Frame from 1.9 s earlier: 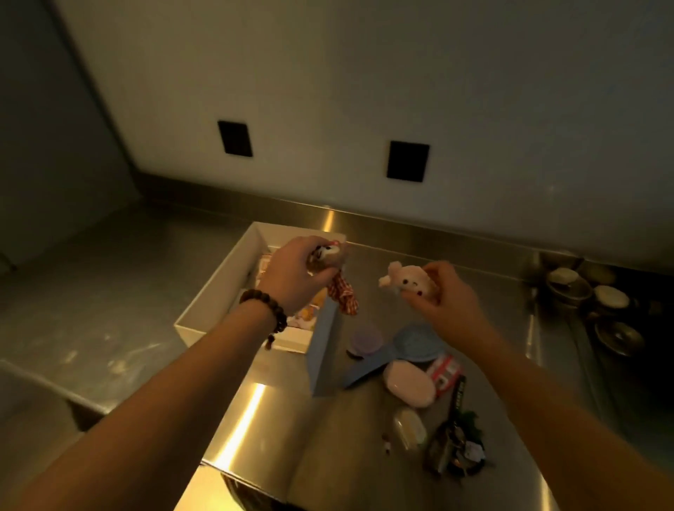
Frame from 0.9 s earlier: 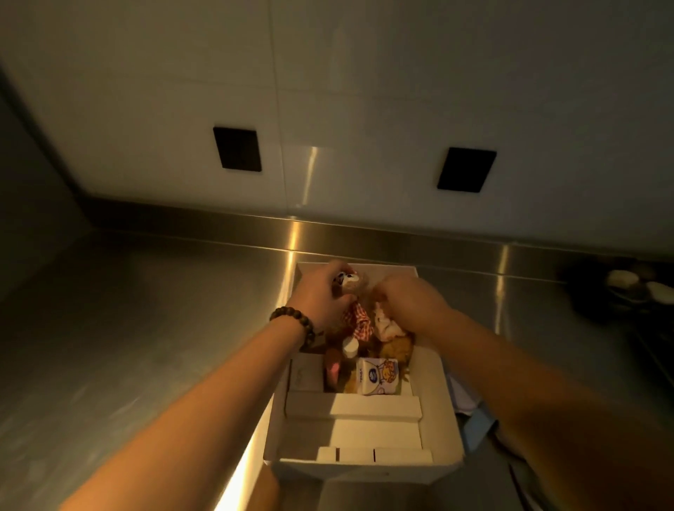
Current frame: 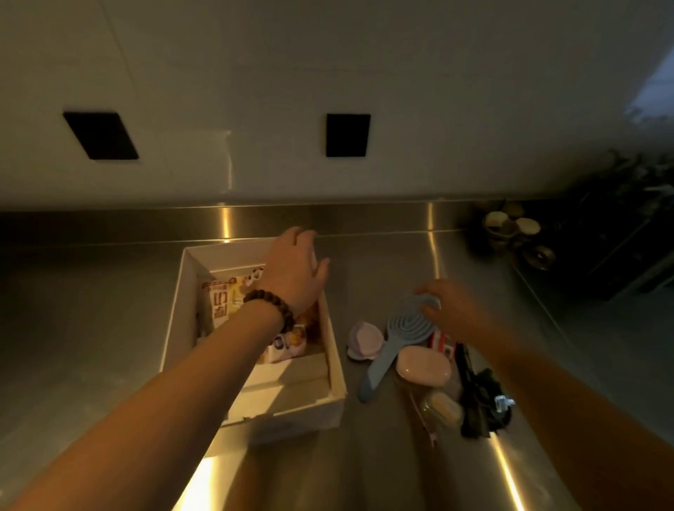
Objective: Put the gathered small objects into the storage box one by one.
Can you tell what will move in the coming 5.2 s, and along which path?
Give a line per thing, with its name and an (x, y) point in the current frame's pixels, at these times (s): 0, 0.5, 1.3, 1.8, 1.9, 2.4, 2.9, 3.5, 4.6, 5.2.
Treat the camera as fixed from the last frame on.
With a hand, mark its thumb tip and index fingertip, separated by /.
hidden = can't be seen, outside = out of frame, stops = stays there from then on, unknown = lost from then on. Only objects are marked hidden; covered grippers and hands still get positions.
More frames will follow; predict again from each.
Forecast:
pink oval case: (423, 366) (430, 365) (430, 304) (249, 280) (221, 281) (224, 293) (229, 292) (221, 297) stops
keychain with dark green charm and black strap: (484, 395) (487, 393) (509, 332) (382, 272) (347, 274) (297, 266) (299, 254) (308, 297) (307, 326) (307, 326)
left hand: (327, 255)/(313, 226) (428, 364)/(426, 327) (446, 329)/(422, 287) (274, 305)/(230, 256) (240, 310)/(198, 253) (217, 310)/(235, 271) (232, 301)/(244, 269) (222, 305)/(186, 257) (433, 325)/(416, 282) (474, 431)/(443, 385)
right hand: (421, 304)/(413, 289) (484, 397)/(481, 366) (498, 326)/(500, 307) (366, 260)/(381, 236) (329, 259)/(340, 235) (281, 251)/(286, 230) (287, 235)/(295, 213) (290, 288)/(290, 274) (473, 339)/(469, 314) (478, 432)/(462, 379)

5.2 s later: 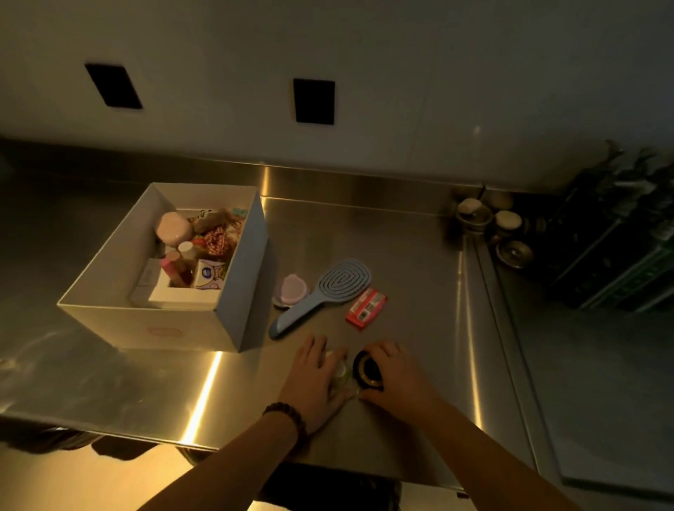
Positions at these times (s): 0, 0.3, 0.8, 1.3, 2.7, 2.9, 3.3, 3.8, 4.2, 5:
round black compact with gold ring: (370, 370) (364, 370) (360, 361) (320, 273) (139, 301) stops
small clear plastic case: (338, 373) (327, 360) (318, 351) (281, 242) (114, 204) (117, 202) (124, 233) (153, 265) (151, 271) (157, 271)
thin pink stick tool: hidden hidden hidden hidden hidden (148, 236) (187, 313) stops
left hand: (355, 386)/(344, 342) (331, 374)/(336, 343) (323, 364)/(329, 338) (286, 257)/(293, 234) (116, 206)/(108, 183) (117, 206)/(108, 180) (128, 240)/(114, 203) (107, 263)/(101, 219) (123, 273)/(111, 222) (313, 289)/(310, 264)
right hand: (356, 386)/(362, 340) (350, 387)/(357, 341) (345, 379)/(353, 333) (302, 294)/(310, 255) (100, 229)/(96, 220) (139, 244)/(133, 238) (148, 258)/(155, 263) (133, 262)/(147, 251) (139, 255)/(135, 251) (351, 310)/(369, 288)

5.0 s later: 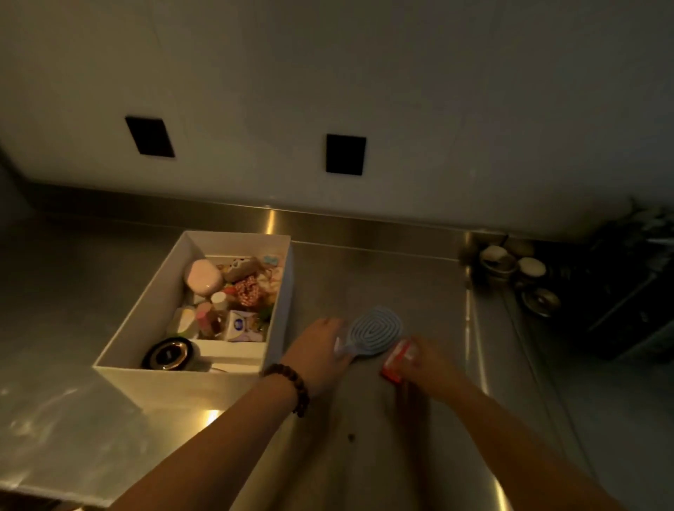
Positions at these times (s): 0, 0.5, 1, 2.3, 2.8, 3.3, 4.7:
blue hairbrush: (365, 335) (367, 340) (317, 239) (239, 305) stops
small red packet: (398, 360) (393, 362) (383, 335) (237, 359) outside stops
small lilac case: (323, 338) (323, 338) (323, 338) (323, 338) (323, 338) (316, 294) outside
left hand: (355, 346)/(349, 318) (351, 372)/(337, 358) (305, 286)/(292, 274) (181, 317)/(157, 265) (179, 316)/(155, 266) (177, 315)/(153, 266) (165, 286)/(175, 261)
right hand: (390, 367)/(405, 341) (381, 370)/(402, 339) (369, 352)/(387, 326) (242, 359)/(208, 338) (309, 310)/(320, 278) (297, 303)/(321, 274) (253, 295)/(271, 267)

